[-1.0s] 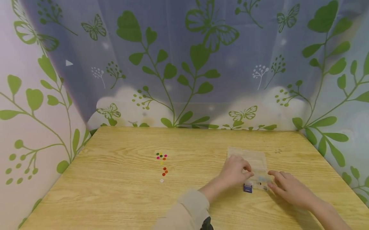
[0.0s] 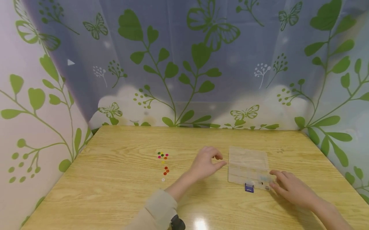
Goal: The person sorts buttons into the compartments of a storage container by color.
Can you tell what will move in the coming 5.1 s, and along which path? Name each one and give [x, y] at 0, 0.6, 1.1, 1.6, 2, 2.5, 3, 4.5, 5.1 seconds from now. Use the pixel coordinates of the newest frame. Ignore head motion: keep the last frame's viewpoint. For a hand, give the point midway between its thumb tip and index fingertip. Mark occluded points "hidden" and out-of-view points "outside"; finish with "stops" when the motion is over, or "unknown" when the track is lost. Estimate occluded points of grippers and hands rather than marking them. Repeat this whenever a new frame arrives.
left hand: [222, 159] [202, 155] [185, 154] [171, 159] [166, 163] [164, 167] [163, 168] [165, 175] [165, 175]

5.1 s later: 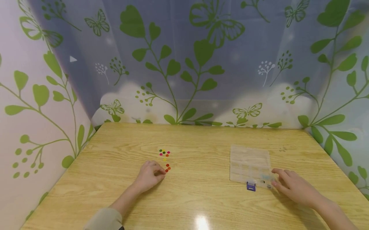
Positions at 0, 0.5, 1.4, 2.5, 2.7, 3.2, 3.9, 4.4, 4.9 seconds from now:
white button: hidden [165, 177] [167, 174] [178, 164] [183, 164] [194, 163] [212, 162] [229, 165] [241, 169]
left hand: [167, 173] [166, 173] [167, 172] [179, 163] [183, 162] [193, 161] [211, 161] [226, 163] [237, 167]

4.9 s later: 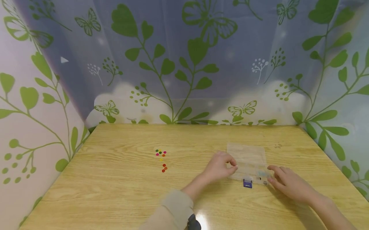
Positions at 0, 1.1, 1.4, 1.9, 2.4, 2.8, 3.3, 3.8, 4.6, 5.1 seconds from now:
white button: [237, 167] [255, 173] [255, 174] hidden hidden hidden hidden hidden hidden hidden
left hand: [234, 164] [250, 171] [251, 171] [251, 169] [243, 161] [228, 155] [204, 151] [186, 151] [180, 152] [176, 150]

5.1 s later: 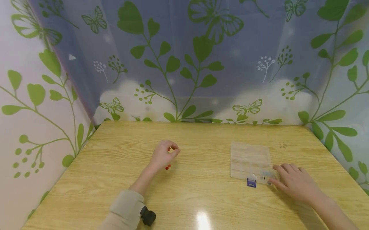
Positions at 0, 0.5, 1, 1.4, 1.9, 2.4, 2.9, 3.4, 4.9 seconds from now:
left hand: [180, 148] [170, 149] stops

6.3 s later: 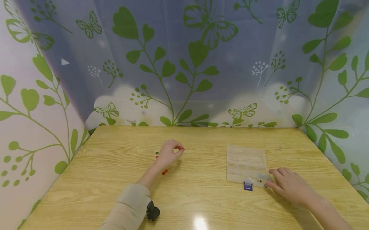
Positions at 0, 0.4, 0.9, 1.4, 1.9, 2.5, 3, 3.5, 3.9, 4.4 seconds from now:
pink button: [183, 149] [196, 153] [209, 158] [220, 162] [232, 167] [240, 172] [243, 172] [245, 172] stops
left hand: [184, 148] [195, 151] [208, 156] [219, 160] [229, 164] [237, 168] [240, 168] stops

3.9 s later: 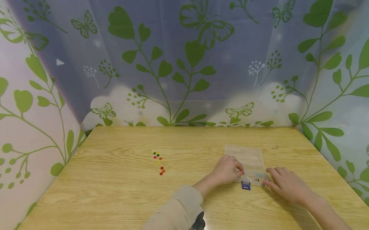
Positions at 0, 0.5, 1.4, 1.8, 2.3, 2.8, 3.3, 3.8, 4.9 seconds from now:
left hand: [239, 170] [240, 169] [226, 156] [209, 150] [190, 147] [171, 145] [161, 146] [158, 149] [157, 155]

